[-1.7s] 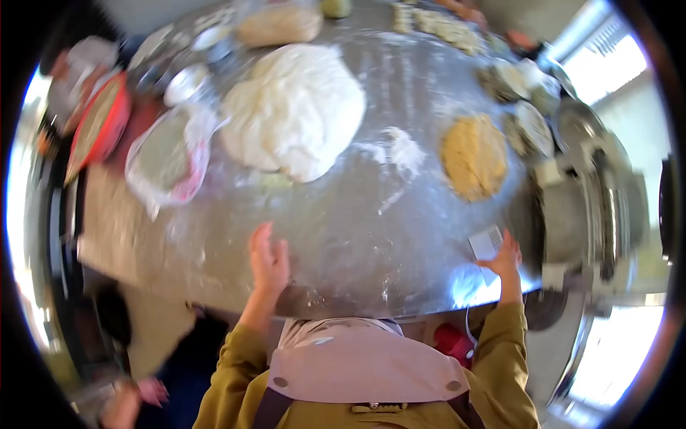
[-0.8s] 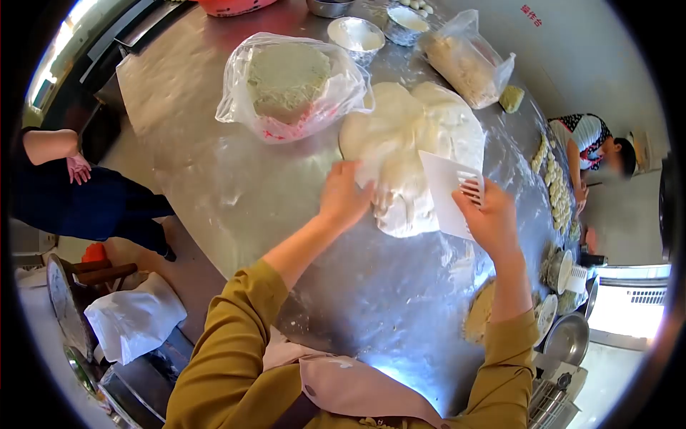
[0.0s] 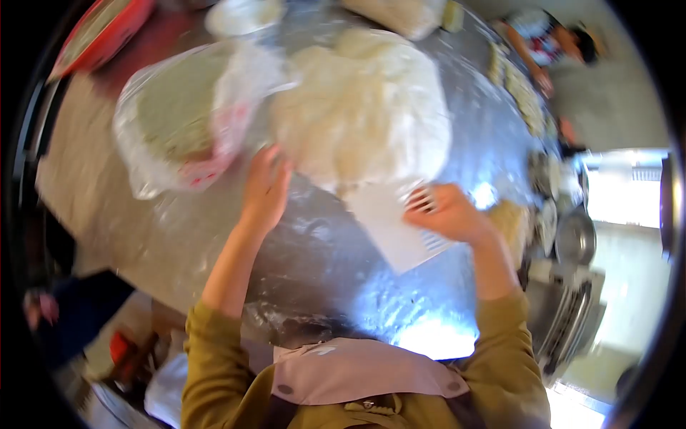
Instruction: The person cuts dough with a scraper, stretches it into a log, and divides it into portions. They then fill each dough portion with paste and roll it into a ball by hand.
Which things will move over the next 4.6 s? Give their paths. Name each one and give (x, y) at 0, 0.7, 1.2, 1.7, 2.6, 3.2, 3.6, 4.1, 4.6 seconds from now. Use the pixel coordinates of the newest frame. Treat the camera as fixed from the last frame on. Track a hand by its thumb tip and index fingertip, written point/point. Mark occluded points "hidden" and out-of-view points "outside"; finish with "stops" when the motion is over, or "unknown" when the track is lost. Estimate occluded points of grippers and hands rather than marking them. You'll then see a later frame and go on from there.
white plastic dough scraper: (397, 223) (433, 316) (433, 316) (433, 316) (433, 316) (433, 316) (433, 316) (432, 316) (432, 308)
left hand: (285, 165)/(277, 148) (353, 308)/(340, 289) (376, 351)/(352, 344) (257, 341)/(227, 326) (162, 345)/(147, 327) (211, 299)/(179, 280) (272, 235)/(233, 207) (403, 304)/(415, 277) (281, 214)/(256, 189)
right hand: (408, 218)/(410, 207) (510, 275)/(513, 268) (444, 219)/(462, 199) (374, 252)/(398, 234) (244, 294)/(248, 266) (220, 290)/(220, 254) (361, 264)/(385, 245) (423, 329)/(459, 300) (431, 314)/(440, 301)

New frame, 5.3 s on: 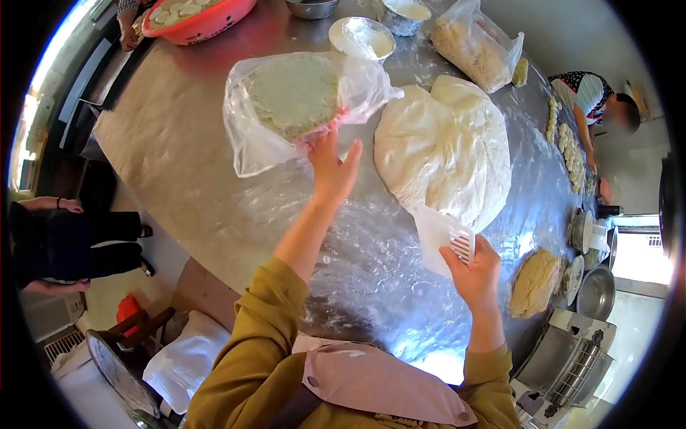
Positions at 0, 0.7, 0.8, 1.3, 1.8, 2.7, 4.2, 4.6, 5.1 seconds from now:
white plastic dough scraper: (444, 239) (424, 119) (417, 120) (412, 110) (424, 121) (387, 202) (455, 275) (515, 262) (512, 249)
plastic bag of green paste: (300, 102) (288, 94) stops
long white dough log: hidden hidden hidden hidden (406, 186) (397, 230) (396, 273) (411, 304) (386, 282)
left hand: (360, 148)/(337, 124) (417, 138)/(385, 112) (417, 140)/(386, 116) (416, 138)/(388, 114) (368, 199)/(334, 177) (403, 279)/(409, 255) (447, 318)/(456, 287) (446, 350)/(474, 322) (396, 323)/(425, 292)
right hand: (447, 249)/(455, 243) (432, 123)/(437, 117) (425, 124)/(433, 122) (408, 112)/(414, 108) (437, 125)/(444, 123) (417, 204)/(422, 198) (473, 289)/(476, 284) (524, 282)/(541, 275) (416, 336)/(432, 302)

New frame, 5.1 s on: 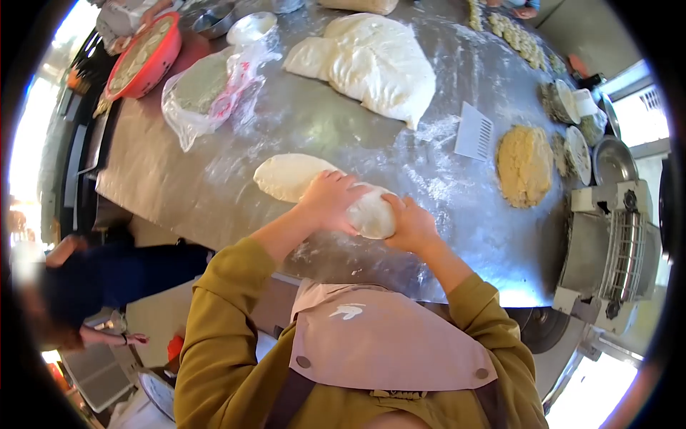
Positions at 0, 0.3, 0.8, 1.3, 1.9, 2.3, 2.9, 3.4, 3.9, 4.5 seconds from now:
white plastic dough scraper: (474, 132) (474, 132) (474, 132) (474, 132) (474, 132) (474, 132) (467, 131) (317, 204) (314, 180) (376, 224)
long white dough log: (327, 193) (391, 210) (410, 217) (387, 211) (414, 229) (386, 225) (386, 225) (376, 217) (376, 220) (440, 238)
left hand: (353, 231)/(367, 189) (379, 237)/(394, 190) (342, 217)/(362, 171) (290, 220)/(299, 166) (362, 233)/(363, 204) (436, 267)/(461, 225) (348, 241)/(326, 195) (275, 201)/(255, 173) (285, 198)/(265, 164) (305, 233)/(303, 197)
right hand: (384, 242)/(386, 201) (488, 255)/(484, 224) (449, 249)/(461, 212) (473, 268)/(493, 219) (524, 272)/(528, 249) (494, 186)/(512, 166) (464, 135)/(484, 128) (320, 211)/(331, 204) (312, 188)/(325, 182) (375, 231)/(389, 226)

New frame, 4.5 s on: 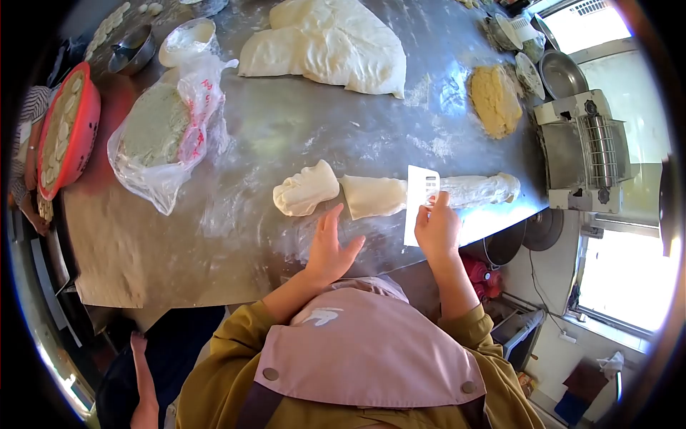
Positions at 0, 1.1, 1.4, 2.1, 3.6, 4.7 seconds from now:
white plastic dough scraper: (421, 202) (462, 189) (463, 140) (492, 166) (543, 199) (545, 138)
white dough portion: hidden (433, 187) (427, 168) (433, 169) stops
small white dough lump: hidden hidden hidden hidden (518, 187) (496, 141)
left hand: (361, 240)/(339, 206) (387, 236)/(378, 229) (416, 236)/(406, 231) (448, 215)/(439, 213) (466, 223)/(454, 217) (518, 143)/(507, 134)
right hand: (425, 208)/(434, 199) (464, 194)/(472, 188) (468, 144)/(476, 140) (489, 182)/(496, 174) (545, 199)/(549, 203) (551, 147)/(551, 140)

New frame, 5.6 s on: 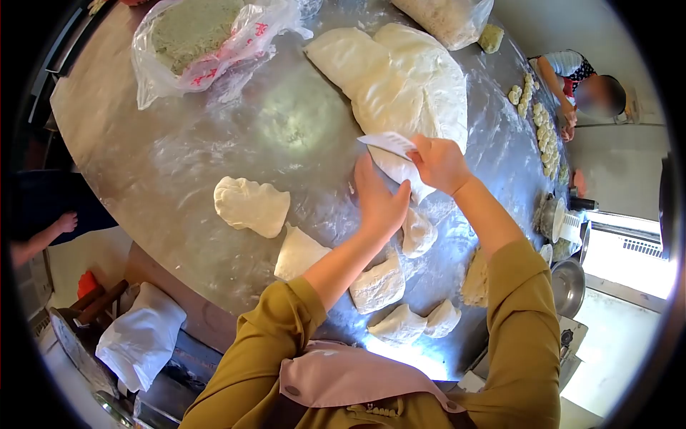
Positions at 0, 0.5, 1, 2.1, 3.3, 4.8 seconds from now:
white plastic dough scraper: (388, 145) (381, 176) (429, 167) (429, 245) (492, 273) (446, 352)
small white dough lump: (418, 233) (418, 233) (418, 233) (418, 233) (462, 250) (451, 242)
left hand: (405, 183)/(365, 154) (430, 234)/(417, 205) (419, 239)/(401, 202) (421, 252)/(405, 227) (475, 253)/(460, 227) (443, 321)/(446, 299)
right hand: (410, 156)/(415, 150) (406, 187)/(409, 180) (450, 172)/(452, 166) (459, 252)/(463, 245) (506, 279)/(504, 279) (464, 342)/(469, 337)

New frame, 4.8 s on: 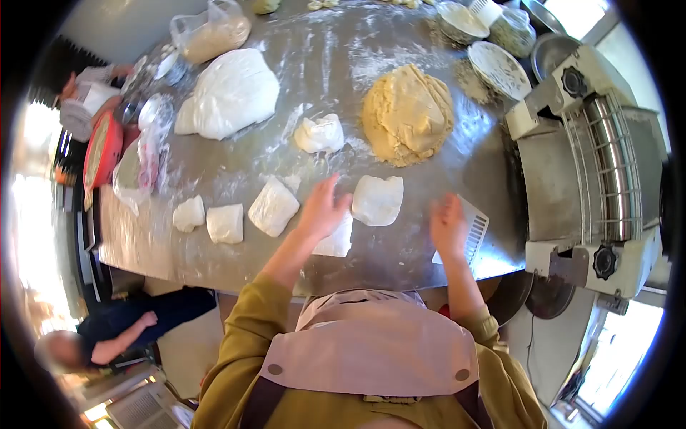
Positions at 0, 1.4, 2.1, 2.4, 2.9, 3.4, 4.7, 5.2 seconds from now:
left hand: (350, 197)/(337, 176) (320, 210)/(321, 216) (333, 216)/(335, 220) (337, 217)/(336, 220) (349, 246)/(347, 243) (358, 252)/(353, 239) (277, 194)/(289, 180) (381, 235)/(389, 180)
right hand: (434, 206)/(445, 197) (459, 44)/(486, 49) (476, 53)/(478, 64) (491, 114)/(491, 125) (455, 171)/(471, 151) (422, 112)/(437, 84) (398, 211)/(419, 200) (445, 240)/(493, 225)

